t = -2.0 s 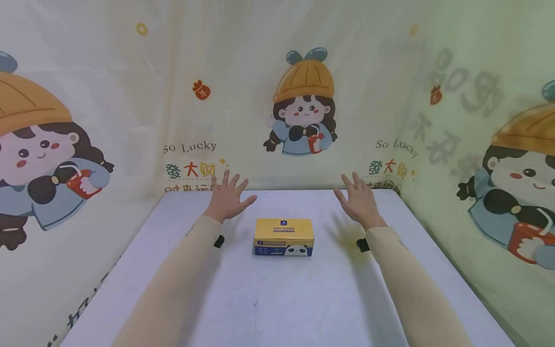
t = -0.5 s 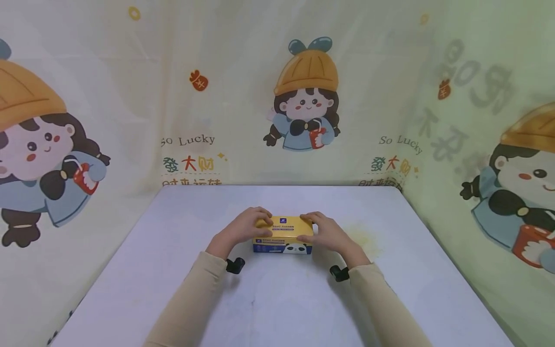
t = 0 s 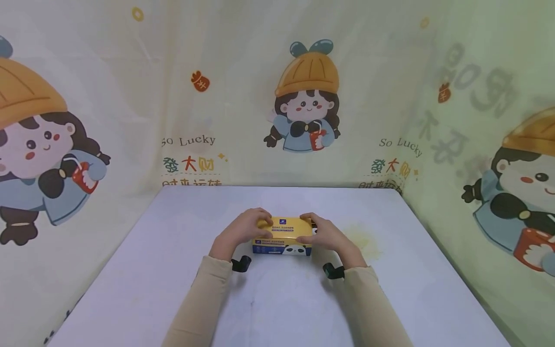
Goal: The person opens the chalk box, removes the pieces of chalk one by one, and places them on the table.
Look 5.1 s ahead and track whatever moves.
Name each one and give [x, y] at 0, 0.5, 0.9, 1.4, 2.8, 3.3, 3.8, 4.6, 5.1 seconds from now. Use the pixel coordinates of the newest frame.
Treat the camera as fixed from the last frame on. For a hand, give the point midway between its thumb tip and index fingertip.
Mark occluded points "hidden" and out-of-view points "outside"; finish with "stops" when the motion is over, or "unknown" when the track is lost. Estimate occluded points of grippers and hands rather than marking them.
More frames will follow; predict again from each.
left hand: [272, 233] [274, 234] [273, 229] [262, 222] [266, 215] [248, 220] [261, 226] [274, 225] [274, 222]
right hand: [297, 229] [297, 229] [299, 227] [301, 227] [318, 208] [323, 220] [309, 225] [304, 225] [304, 221]

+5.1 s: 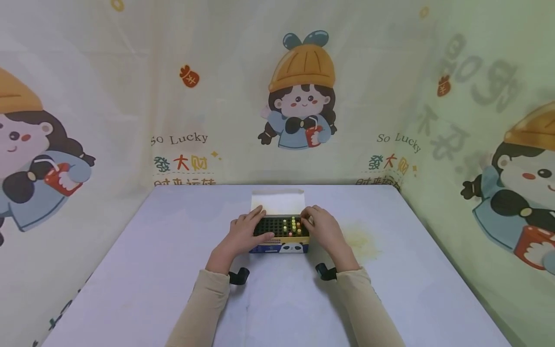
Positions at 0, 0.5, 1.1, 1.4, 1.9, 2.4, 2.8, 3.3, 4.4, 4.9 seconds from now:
orange-red chalk stick: [303, 220] [303, 218] [312, 210] [329, 209] [344, 202] [348, 206] [358, 215] [362, 224] [364, 225] [365, 229]
right hand: [301, 222] [302, 216] [317, 199] [330, 195] [343, 195] [347, 204] [355, 213] [360, 224] [363, 225] [362, 214]

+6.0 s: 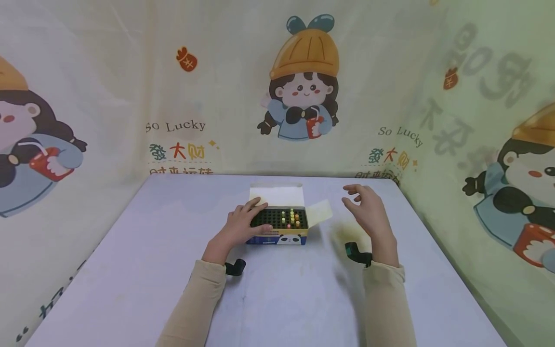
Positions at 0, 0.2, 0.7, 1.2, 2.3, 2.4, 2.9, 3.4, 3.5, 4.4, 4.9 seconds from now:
yellow chalk stick: hidden hidden hidden hidden hidden hidden [297, 211] [297, 209] [298, 208] [310, 189] [327, 188]
right hand: [344, 195] [339, 194] [314, 201] [297, 212] [295, 220] [295, 218] [295, 215] [296, 212] [296, 210] [309, 183] [324, 182]

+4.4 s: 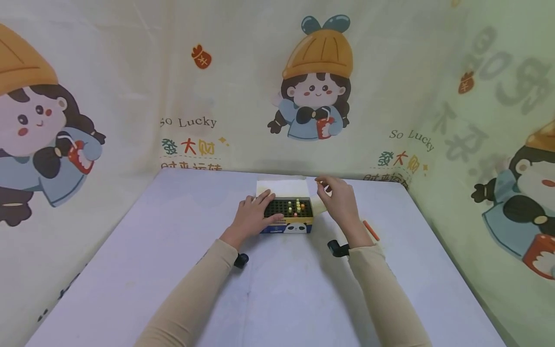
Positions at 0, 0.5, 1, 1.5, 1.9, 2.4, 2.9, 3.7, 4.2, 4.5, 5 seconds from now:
yellow chalk stick: [319, 189] [336, 189] [344, 195] [344, 202] [345, 209] [348, 214] [350, 218] [357, 223] [358, 225] [357, 224] [364, 229]
right hand: [318, 183] [333, 183] [342, 189] [342, 200] [343, 208] [345, 213] [349, 217] [358, 222] [360, 222] [358, 221] [361, 215]

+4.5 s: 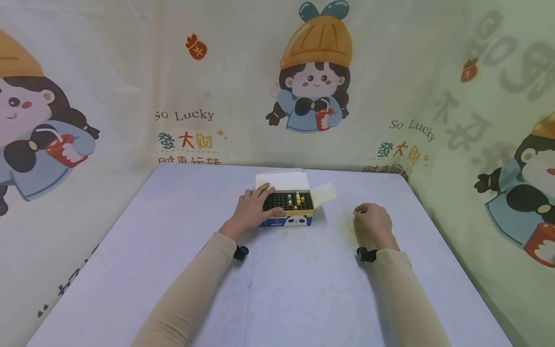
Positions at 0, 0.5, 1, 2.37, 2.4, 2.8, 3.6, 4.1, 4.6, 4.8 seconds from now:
right hand: [358, 213] [361, 207] [355, 191] [306, 197] [305, 198] [301, 206] [295, 209] stops

